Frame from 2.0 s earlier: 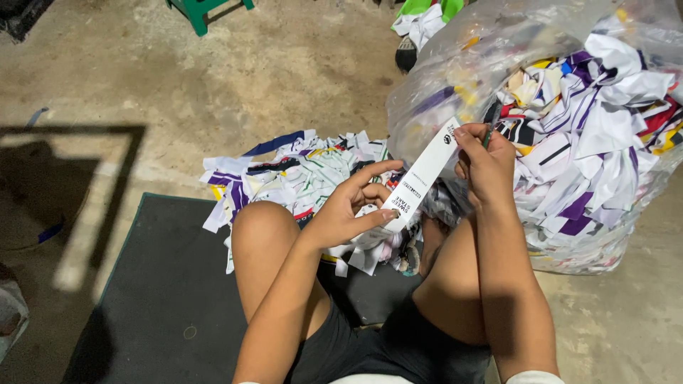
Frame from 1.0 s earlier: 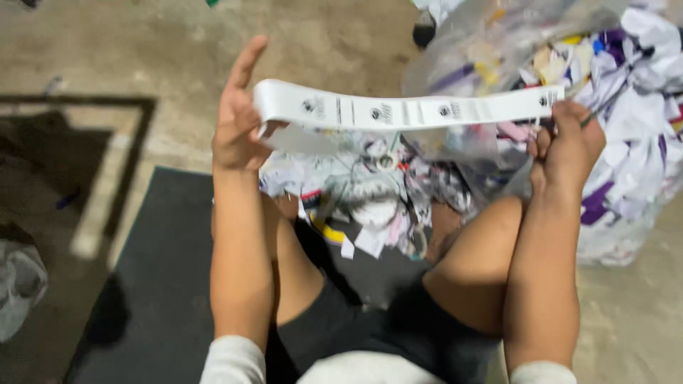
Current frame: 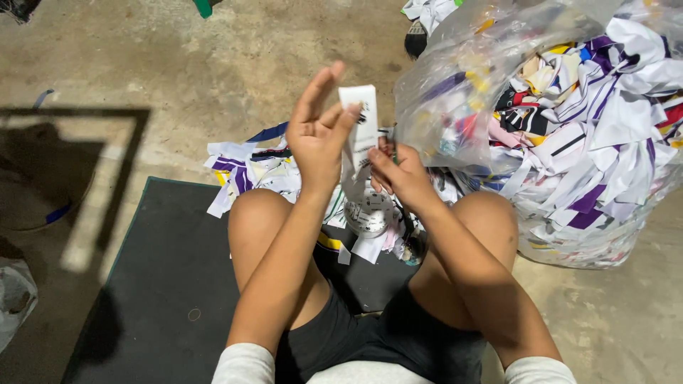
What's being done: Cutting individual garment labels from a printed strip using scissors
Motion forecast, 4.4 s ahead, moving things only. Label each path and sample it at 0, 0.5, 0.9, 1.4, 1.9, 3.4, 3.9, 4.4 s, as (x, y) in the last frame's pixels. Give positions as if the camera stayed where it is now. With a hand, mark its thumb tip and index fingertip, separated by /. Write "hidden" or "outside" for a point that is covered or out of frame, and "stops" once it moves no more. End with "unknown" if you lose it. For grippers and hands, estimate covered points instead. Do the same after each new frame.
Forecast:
white printed label strip: (361, 133) (240, 141) (303, 178) (368, 192) (369, 177) (394, 168) (349, 125) (343, 123)
red and green thread snips: (392, 153) (377, 178) (392, 164) (389, 194) (415, 137) (416, 138) (427, 142) (532, 115)
left hand: (357, 107)/(328, 71) (114, 97)/(58, 99) (227, 150)/(200, 134) (386, 155)/(380, 167) (372, 159)/(375, 158) (359, 124)/(383, 144) (284, 89)/(288, 88) (197, 105)/(185, 106)
right hand: (370, 154)/(376, 171) (373, 195)/(399, 186) (380, 174)/(379, 166) (381, 208)/(372, 194) (404, 140)/(405, 136) (396, 141)/(386, 143) (404, 150)/(395, 158) (498, 117)/(480, 121)

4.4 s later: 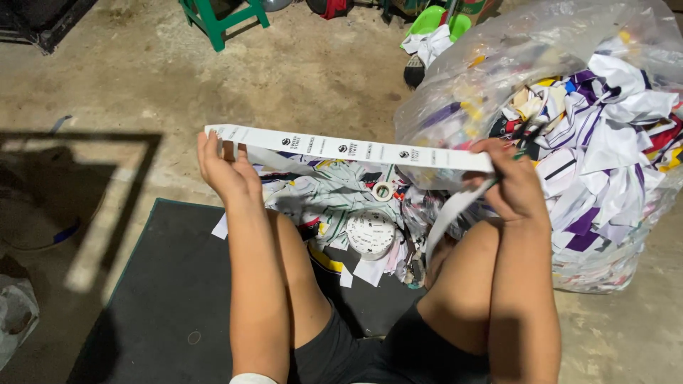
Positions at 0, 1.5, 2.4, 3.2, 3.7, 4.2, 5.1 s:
white printed label strip: (347, 149) (412, 174) (443, 195) (392, 169) (366, 144) (397, 196) (390, 177)
red and green thread snips: (521, 143) (590, 167) (566, 161) (441, 167) (455, 153) (428, 170) (490, 149)
left hand: (213, 132)/(200, 133) (328, 183)/(339, 156) (355, 156)/(342, 113) (370, 162)/(364, 125) (294, 123)/(295, 111) (356, 150)/(344, 126) (331, 163)/(328, 126)
right hand: (490, 145)/(473, 148) (564, 147)/(565, 146) (539, 148)/(528, 150) (418, 171)/(406, 161) (427, 165)/(414, 155) (406, 182)/(400, 170) (456, 159)/(459, 153)

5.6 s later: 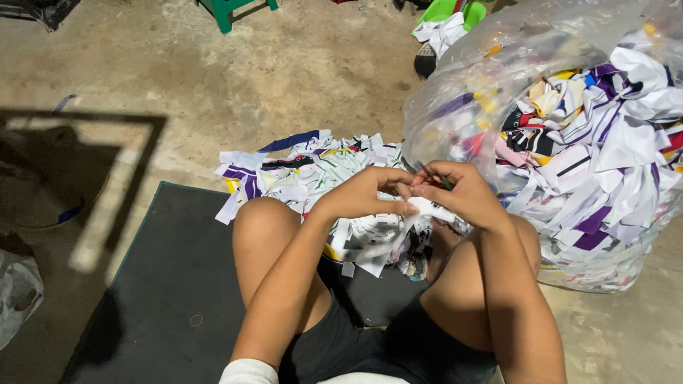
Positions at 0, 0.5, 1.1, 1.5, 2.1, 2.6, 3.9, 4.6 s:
white printed label strip: (418, 207) (400, 171) (408, 175) (415, 178) (427, 173) (435, 176) (393, 177) (400, 181)
red and green thread snips: (435, 181) (508, 139) (452, 151) (467, 145) (492, 144) (506, 141) (423, 179) (423, 182)
left hand: (413, 213)/(423, 189) (398, 166)/(397, 153) (405, 165)/(404, 148) (399, 194)/(407, 160) (399, 207)/(411, 165) (407, 223)/(423, 205) (400, 188)/(404, 152) (409, 195)/(413, 152)
right hand: (414, 190)/(412, 182) (469, 149)/(470, 144) (422, 172)/(421, 151) (429, 167)/(433, 147) (450, 148)/(463, 142) (459, 142)/(468, 141) (427, 182)/(428, 175) (427, 183)/(436, 184)

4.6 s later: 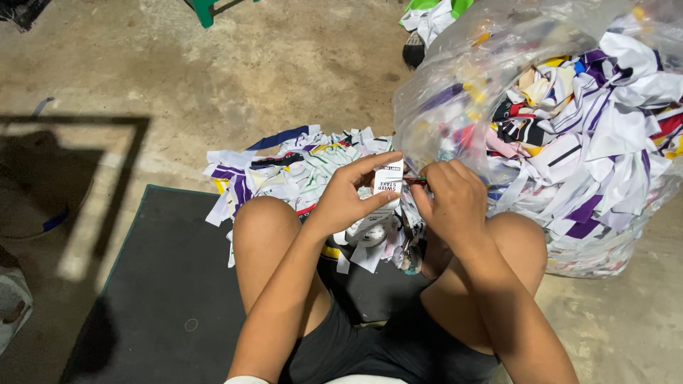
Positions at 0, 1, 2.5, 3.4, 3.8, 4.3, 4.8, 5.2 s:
red and green thread snips: (412, 179) (406, 179) (405, 178) (404, 178) (403, 178) (403, 178) (401, 178) (397, 177)

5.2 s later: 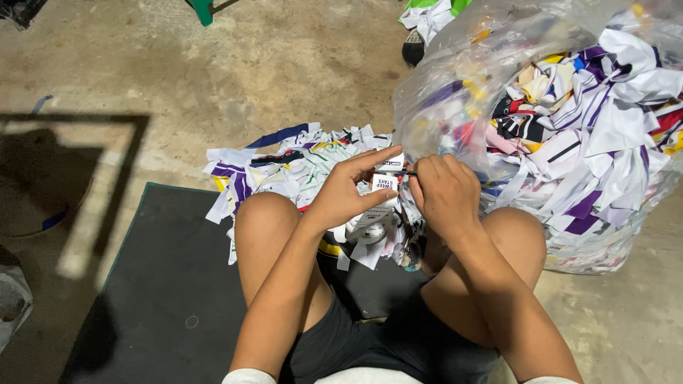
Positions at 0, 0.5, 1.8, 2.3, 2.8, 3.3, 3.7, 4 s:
white printed label strip: (385, 183) (395, 187) (331, 167) (335, 169) (333, 166) (308, 168) stops
red and green thread snips: (398, 173) (445, 152) (379, 233) (377, 224) hidden hidden hidden hidden
left hand: (398, 193)/(401, 142) (406, 197)/(409, 136) (345, 157)/(335, 139) (347, 157)/(340, 148) (341, 154)/(336, 145) (313, 151)/(305, 145) (308, 156)/(299, 150) (310, 156)/(302, 150)
right hand: (412, 170)/(422, 176) (426, 164)/(427, 155) (373, 225)/(376, 227) (365, 228)/(370, 232) (372, 234)/(370, 221) (359, 235)/(351, 209) stops

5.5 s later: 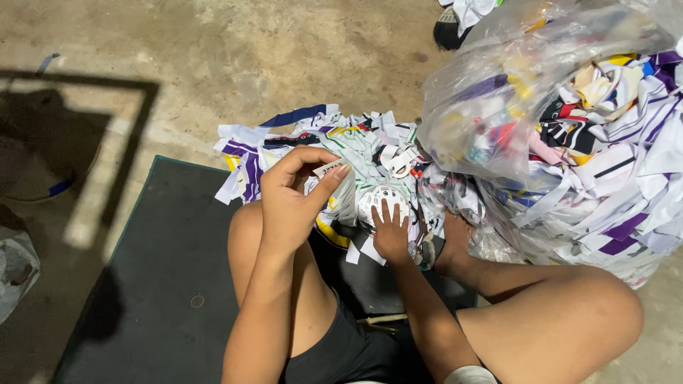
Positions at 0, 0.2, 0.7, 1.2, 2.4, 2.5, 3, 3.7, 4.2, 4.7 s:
white printed label strip: (337, 181) (338, 182) (341, 184) (348, 180) (389, 172) (399, 178) (427, 185) (405, 178) (448, 159) (467, 160)
red and green thread snips: hidden hidden hidden hidden (446, 165) (453, 166) (468, 173) (483, 164) (503, 155) (507, 165)
left hand: (349, 170)/(340, 160) (349, 169)/(340, 159) (349, 164)/(340, 155) (360, 168)/(351, 157) (402, 178)/(395, 163) (411, 183)/(405, 170) (440, 205)/(438, 175) (410, 178)/(407, 143) (426, 195)/(429, 151) (441, 209)/(456, 198)
right hand: (378, 233)/(373, 208) (378, 233)/(373, 208) (377, 233)/(371, 208) (374, 229)/(367, 206) (416, 167)/(410, 154) (424, 174)/(419, 149) (442, 174)/(439, 162) (451, 164)/(451, 160) (459, 157)/(465, 165) (462, 160)/(468, 163)

